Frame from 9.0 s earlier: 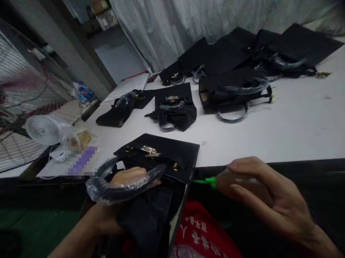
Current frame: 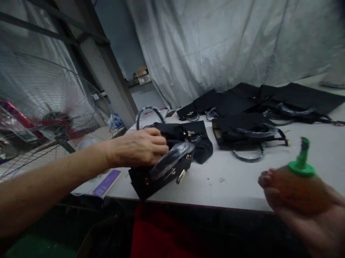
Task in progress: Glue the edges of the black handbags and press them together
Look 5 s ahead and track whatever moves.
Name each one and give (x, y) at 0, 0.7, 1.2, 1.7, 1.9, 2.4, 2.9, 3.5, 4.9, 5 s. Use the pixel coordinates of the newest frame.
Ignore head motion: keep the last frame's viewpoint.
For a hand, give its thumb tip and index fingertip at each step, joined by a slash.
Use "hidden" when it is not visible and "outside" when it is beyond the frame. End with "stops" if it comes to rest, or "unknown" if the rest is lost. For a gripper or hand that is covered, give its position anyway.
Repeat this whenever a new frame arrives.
black handbag with wrapped handles: (161, 163) (177, 169) (162, 166) (153, 181) (155, 183) (159, 157) (163, 192) (182, 217) stops
glue bottle with green nozzle: hidden (228, 164) (195, 159) (180, 166) (178, 166) (232, 193) (300, 214) (285, 200) (256, 173) (256, 172)
left hand: (160, 160)/(159, 164) (155, 170)/(160, 178) (152, 165)/(162, 159) (175, 178)/(173, 155) (166, 170)/(167, 160) (145, 142)/(143, 138) (182, 149)/(180, 147) (200, 178)/(203, 171) (203, 173)/(200, 174) (203, 173)/(200, 173)

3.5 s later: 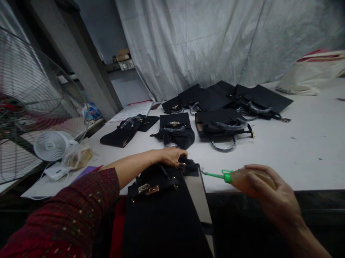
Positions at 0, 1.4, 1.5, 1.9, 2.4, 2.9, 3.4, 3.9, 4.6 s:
glue bottle with green nozzle: (251, 181) (230, 161) (231, 160) (227, 158) (233, 165) (235, 171) (237, 176) (245, 186) (253, 201)
right hand: (247, 173)/(247, 168) (225, 157)/(225, 153) (225, 156)/(225, 152) (225, 155)/(225, 152) (227, 159)/(226, 155) (229, 165)/(228, 162) (234, 172)/(232, 168) (240, 181)/(236, 175) (250, 199)/(245, 191)

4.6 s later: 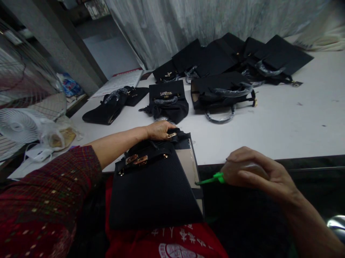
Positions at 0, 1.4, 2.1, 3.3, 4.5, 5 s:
black handbag with wrapped handles: (155, 179) (158, 173) (146, 136) (160, 135) (156, 143) (155, 145)
glue bottle with green nozzle: (243, 173) (240, 183) (255, 163) (233, 140) (232, 150) (234, 156)
left hand: (176, 139)/(176, 139) (168, 136)/(173, 133) (165, 93)/(170, 89) (191, 98)/(186, 105) (191, 110)/(186, 114) (190, 122)/(185, 123)
right hand: (240, 171)/(235, 163) (235, 184)/(233, 171) (254, 160)/(257, 150) (226, 137)/(227, 131) (229, 147)/(229, 142) (232, 154)/(231, 146)

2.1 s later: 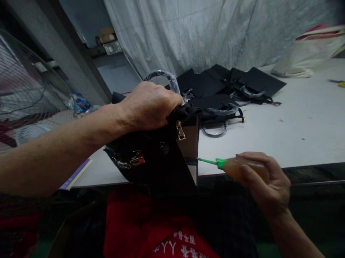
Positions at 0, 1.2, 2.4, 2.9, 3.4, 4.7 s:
black handbag with wrapped handles: (155, 147) (166, 146) (164, 152) (164, 153) (161, 160) (164, 173)
glue bottle with green nozzle: (244, 169) (225, 151) (225, 159) (227, 164) (230, 175) (234, 187)
left hand: (170, 116)/(173, 112) (189, 119)/(185, 123) (189, 128)/(185, 130) (189, 136)/(185, 137) (183, 149)/(183, 144) (165, 184)/(169, 169)
right hand: (242, 167)/(244, 159) (219, 148)/(220, 143) (223, 157)/(223, 152) (225, 163)/(224, 156) (227, 171)/(225, 163) (231, 190)/(231, 176)

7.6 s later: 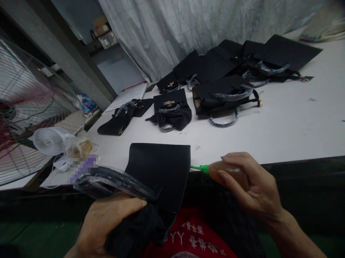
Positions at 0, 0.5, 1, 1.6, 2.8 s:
glue bottle with green nozzle: (227, 174) (232, 175) (231, 184) (233, 177) (232, 191)
right hand: (225, 174)/(226, 161) (227, 175)/(228, 161) (228, 179)/(227, 168) (230, 173)/(231, 164) (227, 182)/(225, 174)

